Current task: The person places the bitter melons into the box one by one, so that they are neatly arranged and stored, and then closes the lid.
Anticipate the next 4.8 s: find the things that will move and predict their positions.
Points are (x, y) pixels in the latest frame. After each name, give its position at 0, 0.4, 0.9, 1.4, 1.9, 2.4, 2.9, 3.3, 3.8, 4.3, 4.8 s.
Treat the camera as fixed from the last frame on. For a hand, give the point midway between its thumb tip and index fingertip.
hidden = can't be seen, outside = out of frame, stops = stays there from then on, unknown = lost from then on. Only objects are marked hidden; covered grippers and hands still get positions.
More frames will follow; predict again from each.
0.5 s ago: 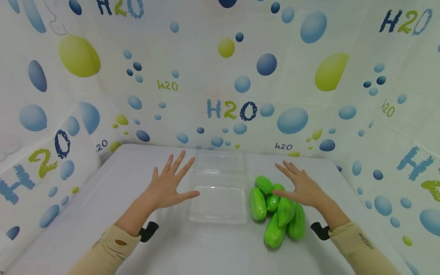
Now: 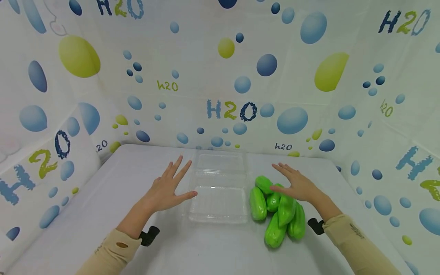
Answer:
green bitter melon: (264, 184) (264, 184) (264, 184) (264, 184) (264, 184) (265, 184) (265, 184) (267, 184) (270, 181) (274, 179) (274, 177)
right hand: (267, 176) (264, 176) (260, 178) (257, 181) (257, 182) (257, 183) (257, 183) (259, 183) (264, 181) (268, 180) (268, 181)

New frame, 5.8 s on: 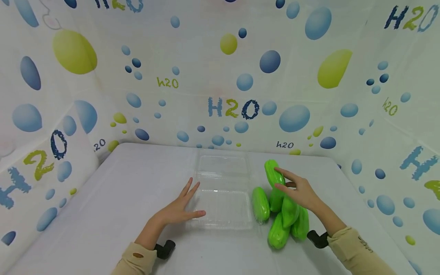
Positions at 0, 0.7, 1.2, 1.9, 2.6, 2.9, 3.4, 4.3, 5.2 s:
green bitter melon: (274, 175) (271, 176) (266, 179) (252, 182) (238, 186) (234, 189) (228, 192) (219, 197) (211, 200)
right hand: (270, 177) (267, 181) (262, 183) (246, 187) (231, 189) (228, 193) (221, 195) (211, 200) (203, 204)

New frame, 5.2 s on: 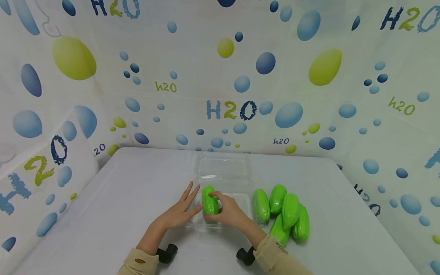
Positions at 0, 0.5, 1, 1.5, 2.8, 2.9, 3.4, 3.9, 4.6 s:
green bitter melon: (210, 202) (207, 202) (205, 202) (202, 204) stops
right hand: (201, 205) (198, 206) (194, 206) (193, 207) (202, 197) (203, 197) (208, 195) (214, 191) (228, 188)

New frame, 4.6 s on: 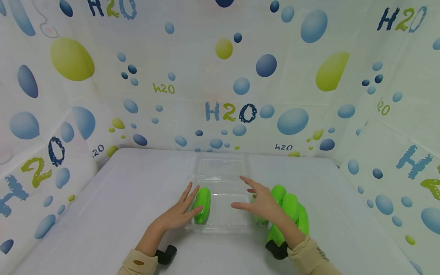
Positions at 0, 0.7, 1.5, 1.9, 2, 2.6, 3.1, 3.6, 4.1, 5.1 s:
right hand: (230, 190) (242, 188) (256, 187) (263, 189) (264, 189) (274, 194) (278, 198) (279, 202) stops

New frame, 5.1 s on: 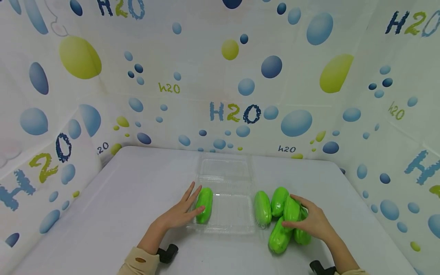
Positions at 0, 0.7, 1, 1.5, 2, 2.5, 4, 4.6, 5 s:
green bitter melon: (291, 213) (290, 209) (288, 206) (284, 201) (276, 196) (264, 194) (239, 197) (231, 200) (227, 203)

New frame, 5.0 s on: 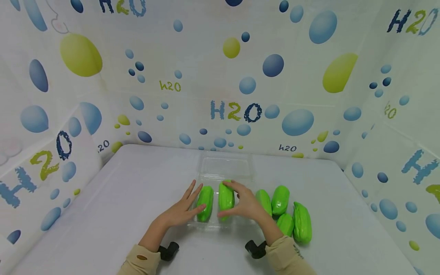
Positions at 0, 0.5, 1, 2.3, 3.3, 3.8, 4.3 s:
green bitter melon: (226, 200) (223, 201) hidden (218, 205) stops

